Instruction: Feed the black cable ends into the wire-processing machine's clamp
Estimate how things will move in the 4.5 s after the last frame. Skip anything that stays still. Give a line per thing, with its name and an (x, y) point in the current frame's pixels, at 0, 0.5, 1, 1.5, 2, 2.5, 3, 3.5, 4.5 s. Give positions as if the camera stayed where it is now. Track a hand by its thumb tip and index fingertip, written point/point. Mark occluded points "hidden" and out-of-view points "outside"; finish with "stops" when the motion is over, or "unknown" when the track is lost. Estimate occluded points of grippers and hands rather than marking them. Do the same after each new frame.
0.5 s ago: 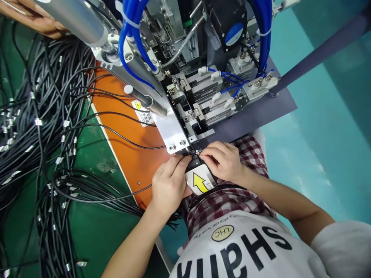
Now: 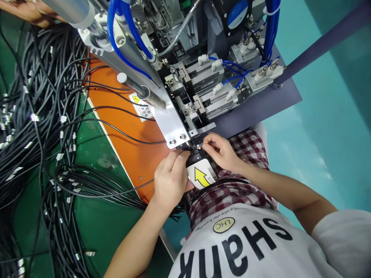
black cable with stripped end: (142, 185) (141, 185) (137, 168) (123, 159) (128, 152) (125, 128) stops
black cable with stripped end: hidden hidden hidden hidden hidden hidden hidden (135, 225) (132, 200)
left hand: (182, 162)/(191, 152) (183, 164)/(190, 155) (177, 179)/(181, 162) (172, 170)/(173, 152) (102, 166)/(108, 157) (133, 216)/(137, 218) (125, 230)/(132, 233) (124, 238)/(137, 232) (176, 193)/(178, 183)
right hand: (204, 146)/(206, 148) (199, 144)/(204, 150) (196, 147)/(206, 153) (217, 149)/(214, 152) (231, 159)/(229, 159) (237, 161)/(236, 164) (237, 174)/(237, 180) (226, 188)/(223, 188) (203, 192)/(200, 186)

